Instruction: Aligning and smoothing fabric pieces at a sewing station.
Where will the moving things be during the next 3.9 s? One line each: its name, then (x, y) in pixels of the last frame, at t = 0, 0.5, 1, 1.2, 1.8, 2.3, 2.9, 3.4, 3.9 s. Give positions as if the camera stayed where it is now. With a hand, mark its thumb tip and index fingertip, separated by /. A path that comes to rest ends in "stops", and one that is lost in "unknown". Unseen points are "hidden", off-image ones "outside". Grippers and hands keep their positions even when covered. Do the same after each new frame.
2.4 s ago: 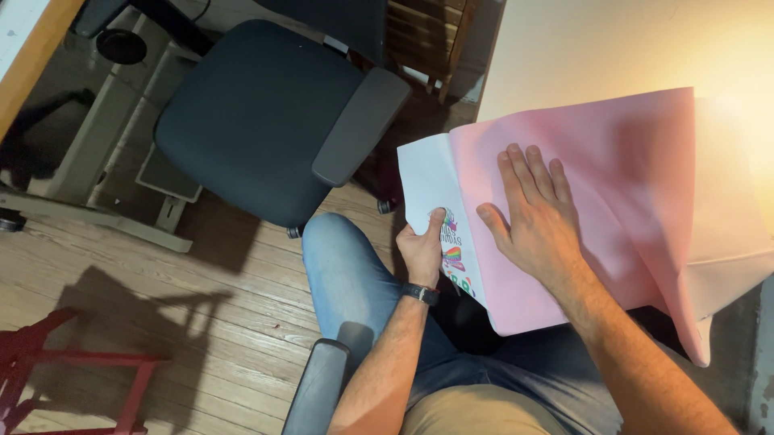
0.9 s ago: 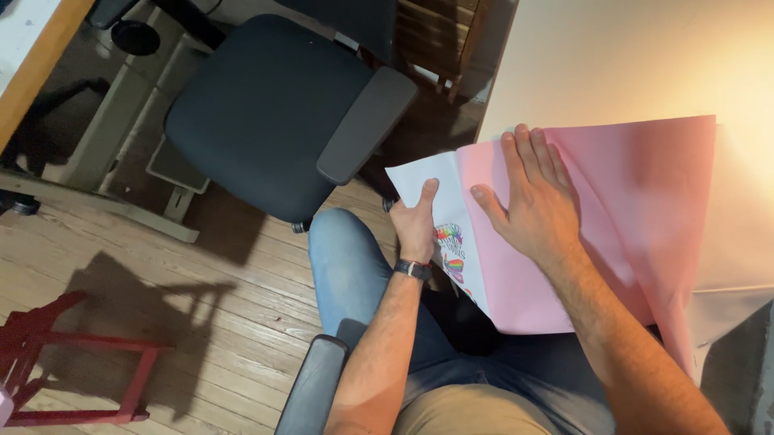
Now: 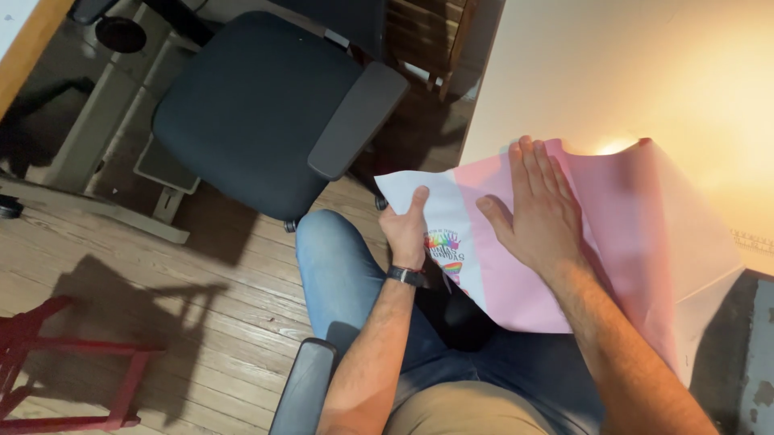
pink and white fabric piece with printed logos: (578, 236) (573, 201) (575, 202) (578, 203) (571, 174) (567, 135) (589, 126) (583, 137) (617, 175)
left hand: (427, 189)/(421, 198) (417, 138)/(415, 150) (417, 125)/(416, 133) (424, 123)/(426, 130) (434, 92)/(437, 104) (434, 55)/(441, 82) (457, 42)/(476, 67) (435, 147)/(444, 152) (461, 63)/(473, 70)
right hand: (482, 205)/(518, 151) (472, 162)/(510, 116) (474, 136)/(512, 92) (475, 129)/(513, 86) (470, 95)/(512, 56) (482, 48)/(524, 13) (520, 17)/outside (558, 57)/(575, 29) (564, 168)/(631, 169)

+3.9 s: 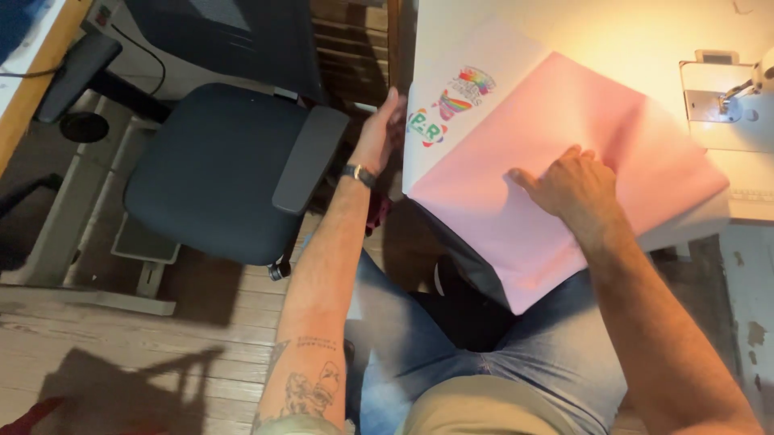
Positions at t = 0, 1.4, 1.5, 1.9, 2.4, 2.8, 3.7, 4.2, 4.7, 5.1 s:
pink and white fabric piece with printed logos: (559, 169) (545, 169) (545, 171) (552, 173) (553, 161) (548, 144) (554, 136) (555, 124) (558, 129) (562, 145)
left hand: (397, 94)/(411, 97) (407, 138)/(399, 140) (419, 131)/(418, 146) (420, 140)/(421, 166) (417, 126)/(416, 142) (420, 106)/(421, 114) (426, 86)/(424, 93) (428, 79)/(426, 81) (424, 93)/(431, 100) (420, 154)/(432, 174)
right hand: (510, 172)/(571, 161) (437, 150)/(464, 100) (439, 153)/(467, 103) (427, 175)/(461, 128) (424, 151)/(454, 108) (427, 130)/(457, 89) (430, 94)/(452, 59) (426, 70)/(448, 35) unknown

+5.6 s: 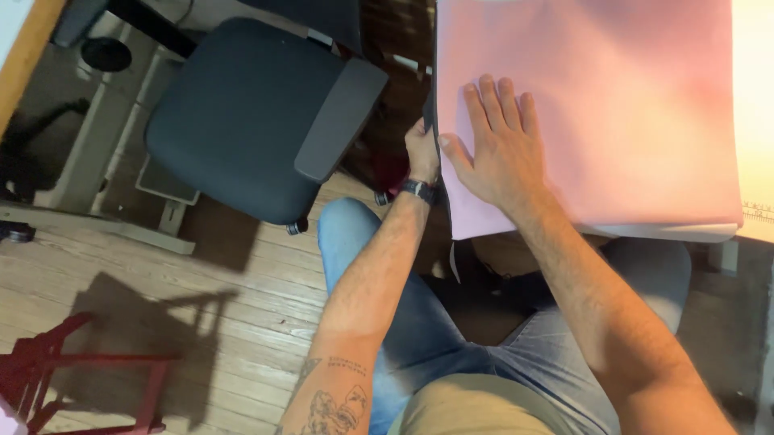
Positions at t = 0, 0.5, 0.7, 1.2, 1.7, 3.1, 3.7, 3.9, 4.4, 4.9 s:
pink and white fabric piece with printed logos: (589, 106) (582, 96) (577, 83) (575, 77) (577, 60) (573, 106) (537, 152) (530, 158) (562, 410) outside
left hand: (440, 122)/(444, 122) (441, 107)/(447, 115) (437, 96)/(444, 103) (438, 89)/(442, 94) (426, 59)/(433, 75) (430, 164)/(451, 188) (421, 191)/(402, 182) (414, 201)/(405, 198) (521, 384)/(502, 360) (518, 349)/(506, 323)
right hand: (448, 140)/(474, 90) (449, 117)/(472, 70) (448, 102)/(470, 54) (445, 91)/(470, 42) (448, 61)/(472, 12) (439, 195)/(453, 145) (463, 230)/(462, 191) (456, 186)/(432, 157) (602, 309)/(593, 267) outside

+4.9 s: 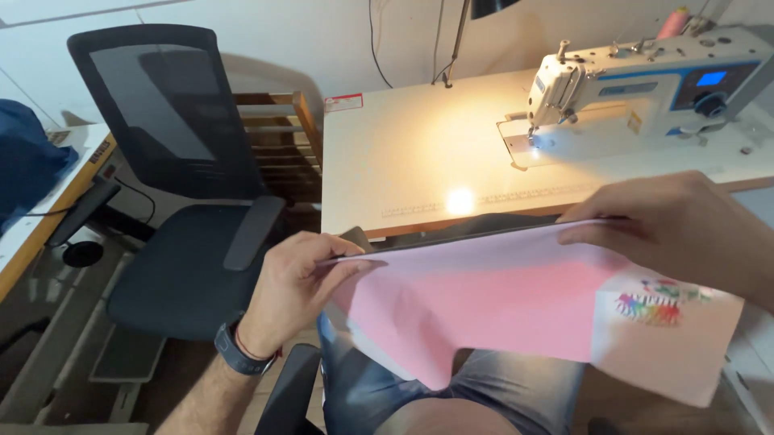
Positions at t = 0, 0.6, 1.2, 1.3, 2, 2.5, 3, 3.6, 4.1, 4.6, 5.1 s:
pink and white fabric piece with printed logos: (508, 302) (351, 251) (395, 250) (394, 253) (409, 267) (410, 275) (411, 281) (415, 245) (430, 252) (418, 245) (407, 242)
left hand: (363, 265)/(355, 254) (317, 120)/(310, 101) (452, 167)/(451, 160) (457, 168)/(455, 161) (468, 180)/(467, 178) (486, 217)/(489, 211) (475, 217)/(474, 212) (456, 155)/(461, 150) (491, 170)/(497, 157) (483, 199)/(496, 181) (495, 202)/(489, 174)
right hand: (583, 241)/(575, 230) (539, 272)/(532, 261) (479, 284)/(470, 287) (478, 288)/(470, 291) (482, 280)/(476, 281) (485, 288)/(479, 291) (490, 298)/(486, 302) (494, 273)/(484, 279) (520, 288)/(509, 294) (507, 306)/(505, 313) (496, 255)/(482, 276)

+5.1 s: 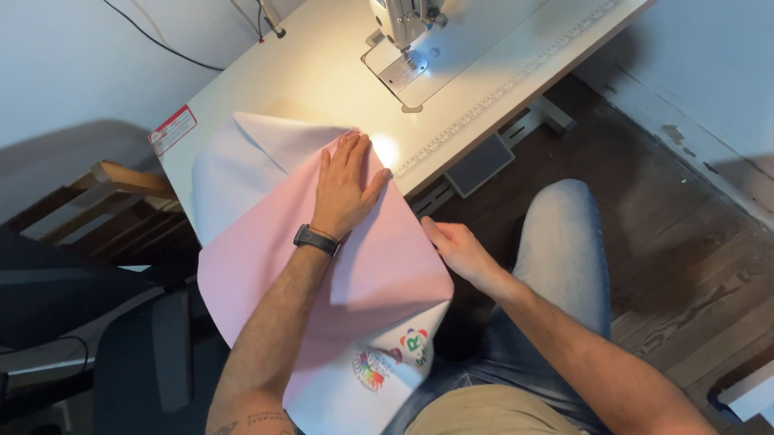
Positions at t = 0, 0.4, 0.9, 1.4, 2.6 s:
pink and white fabric piece with printed logos: (327, 268) (325, 249) (327, 220) (333, 241) (389, 222)
left hand: (392, 170)/(370, 138) (397, 175)/(370, 135) (404, 154)/(375, 114) (407, 176)/(373, 141) (456, 151)/(415, 116)
right hand: (424, 226)/(421, 252) (424, 227)/(419, 243) (456, 242)/(455, 254) (370, 144)/(379, 109) (320, 236)/(302, 176)

